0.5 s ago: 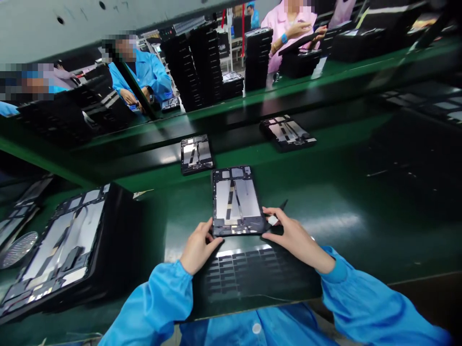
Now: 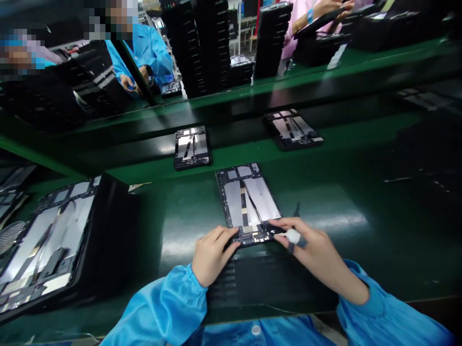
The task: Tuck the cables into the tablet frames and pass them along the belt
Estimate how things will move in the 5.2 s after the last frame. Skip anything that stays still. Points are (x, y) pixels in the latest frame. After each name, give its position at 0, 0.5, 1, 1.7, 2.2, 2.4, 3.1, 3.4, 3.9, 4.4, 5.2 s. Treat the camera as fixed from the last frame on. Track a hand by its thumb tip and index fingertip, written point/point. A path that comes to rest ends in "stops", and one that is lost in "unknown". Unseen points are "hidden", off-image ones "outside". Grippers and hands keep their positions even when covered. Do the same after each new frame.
black sheet of tape strips: (266, 279) (266, 279) (266, 279) (266, 279) (266, 279) (266, 279) (266, 279) (266, 279) (279, 279) (283, 275) (283, 275)
black tweezers with white band: (293, 235) (257, 234) (255, 240) (255, 240) (277, 242) (275, 247) (273, 252) (295, 248) (323, 245) (252, 240) (256, 209)
left hand: (236, 241)/(236, 231) (242, 243)/(244, 241) (236, 248)/(241, 243) (232, 252)/(243, 243) (234, 251)/(242, 242) (233, 250)/(242, 242) (232, 253)/(241, 245) (220, 263)/(226, 252) (236, 286)/(242, 273) (231, 282)/(239, 269) (229, 260)/(235, 252)
right hand: (279, 234)/(272, 223) (249, 236)/(244, 236) (255, 241)/(241, 237) (251, 238)/(240, 234) (262, 240)/(254, 235) (259, 242)/(255, 243) (258, 249)/(250, 247) (270, 249)/(268, 248) (298, 244)/(295, 247) (238, 245)/(242, 248) (241, 217)/(250, 220)

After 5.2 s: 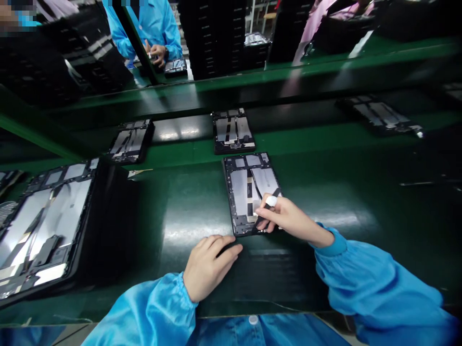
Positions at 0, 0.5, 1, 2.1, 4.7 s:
black tweezers with white band: (269, 205) (259, 203) (259, 204) (278, 210) (299, 187)
left hand: (235, 256)/(242, 247) (235, 242)/(241, 236) (234, 242)/(242, 235) (234, 238)/(245, 232) unknown
right hand: (251, 213)/(260, 215) (243, 211)/(250, 213) (244, 211)/(250, 213) (263, 211)/(267, 219) (296, 177)/(284, 170)

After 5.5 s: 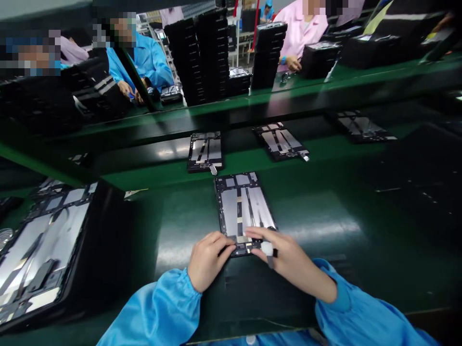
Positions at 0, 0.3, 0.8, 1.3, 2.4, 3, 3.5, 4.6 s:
black tweezers with white band: (268, 248) (253, 251) (250, 251) (249, 252) (277, 254) (270, 260) (249, 261) (249, 224)
left hand: (231, 245)/(235, 242) (233, 252)/(236, 253) (232, 253)/(234, 257) (222, 263)/(233, 254) (222, 262)/(235, 252) (223, 271)/(232, 262) (229, 292)/(238, 284) (227, 263)/(231, 258)
right hand: (256, 247)/(248, 229) (240, 248)/(231, 240) (243, 250)/(230, 239) (248, 250)/(230, 237) (265, 251)/(258, 250) (252, 260)/(249, 259) (237, 262)/(242, 268) (236, 231)/(242, 233)

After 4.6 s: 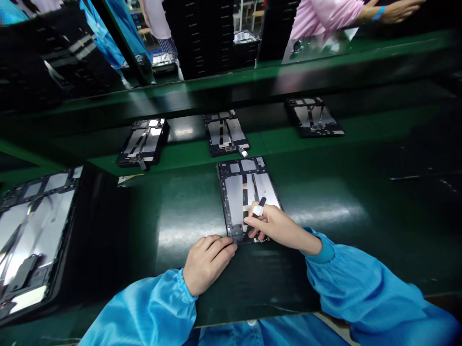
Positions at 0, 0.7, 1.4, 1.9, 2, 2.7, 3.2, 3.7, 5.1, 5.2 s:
open tablet frame: (248, 198) (248, 198) (248, 198) (248, 198) (248, 198) (238, 124) (199, 133) stops
open tablet frame: (225, 132) (225, 132) (225, 132) (225, 132) (225, 132) (225, 132) (183, 131) (233, 207) (252, 197) (252, 197)
black tweezers with white band: (256, 212) (260, 212) (272, 217) (273, 217) (280, 214) (300, 198) (293, 195) (293, 198) (260, 233) (260, 233)
left hand: (232, 252)/(236, 247) (227, 253)/(240, 244) (229, 250)/(241, 242) (233, 250)/(247, 239) (231, 250)/(244, 240) (227, 151)/(228, 143) (163, 137)/(157, 137) (196, 198)/(192, 197) (242, 238)/(244, 236) (242, 238)/(242, 239)
right hand: (242, 220)/(248, 222) (247, 217)/(252, 221) (257, 221)/(263, 226) (260, 219)/(263, 226) (266, 213)/(269, 221) (291, 192)/(285, 195) (288, 186)/(273, 186) (286, 190)/(276, 179) (248, 233)/(242, 228) (249, 236)/(241, 229)

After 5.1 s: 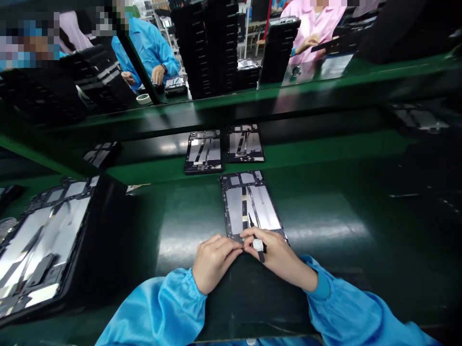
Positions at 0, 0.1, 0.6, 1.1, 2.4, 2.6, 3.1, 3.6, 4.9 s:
black tweezers with white band: (258, 245) (257, 246) (253, 253) (270, 251) (271, 260) (274, 267) (267, 260) (252, 221) (269, 228)
left hand: (240, 250)/(242, 248) (240, 250)/(240, 251) (227, 261)/(237, 249) (229, 260)/(240, 249) (227, 262)/(237, 254) (233, 292)/(243, 286) (232, 296)/(246, 292) (230, 261)/(237, 256) (228, 261)/(239, 252)
right hand: (246, 245)/(240, 240) (247, 248)/(239, 240) (253, 248)/(236, 243) (256, 245)/(243, 237) (256, 260)/(251, 257) (256, 267)/(257, 270) (250, 259)/(255, 268) (238, 230)/(246, 230) (256, 231)/(260, 237)

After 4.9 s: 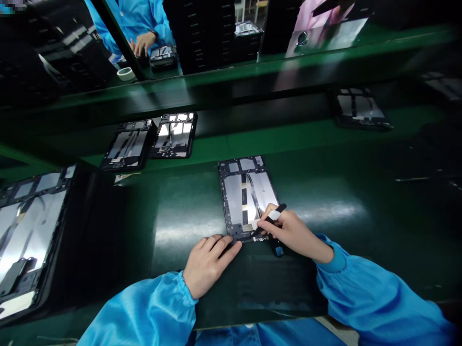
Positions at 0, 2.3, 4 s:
black tweezers with white band: (271, 217) (283, 200) hidden
left hand: (227, 252)/(239, 242) (130, 142)/(133, 146) (302, 218)/(297, 213)
right hand: (257, 221)/(261, 227) (271, 195)/(261, 193) unknown

